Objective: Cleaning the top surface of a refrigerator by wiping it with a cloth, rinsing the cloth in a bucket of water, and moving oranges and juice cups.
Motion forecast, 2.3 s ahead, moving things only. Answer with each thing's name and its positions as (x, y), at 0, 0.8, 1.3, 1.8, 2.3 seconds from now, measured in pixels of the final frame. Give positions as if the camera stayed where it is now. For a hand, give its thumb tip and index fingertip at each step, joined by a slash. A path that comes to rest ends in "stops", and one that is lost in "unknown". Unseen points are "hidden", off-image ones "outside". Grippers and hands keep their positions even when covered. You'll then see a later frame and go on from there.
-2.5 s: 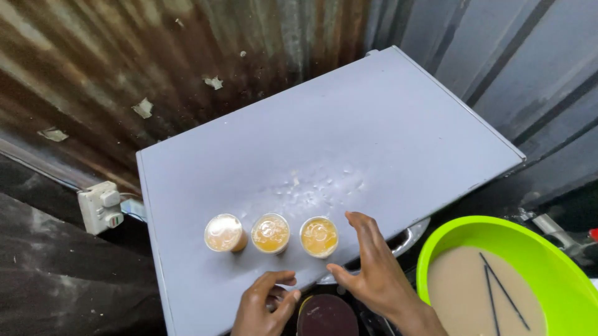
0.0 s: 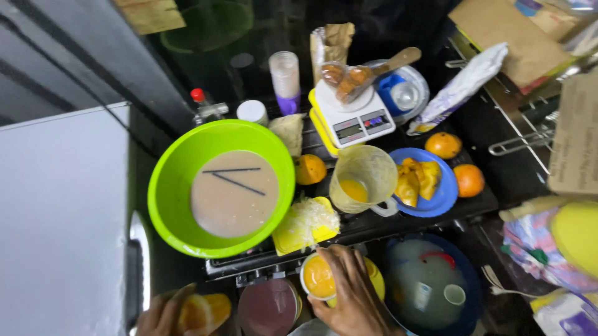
lidded cup of orange juice: (320, 275) (245, 300) outside (217, 327) (308, 281)
lidded cup of orange juice: (204, 314) outside outside outside outside
left hand: (220, 324)/(201, 284) outside/(220, 303) outside outside outside/(235, 327)
right hand: (311, 298)/(317, 247) (253, 320)/(226, 273) outside/(171, 317) outside/(195, 301) (310, 301)/(304, 256)

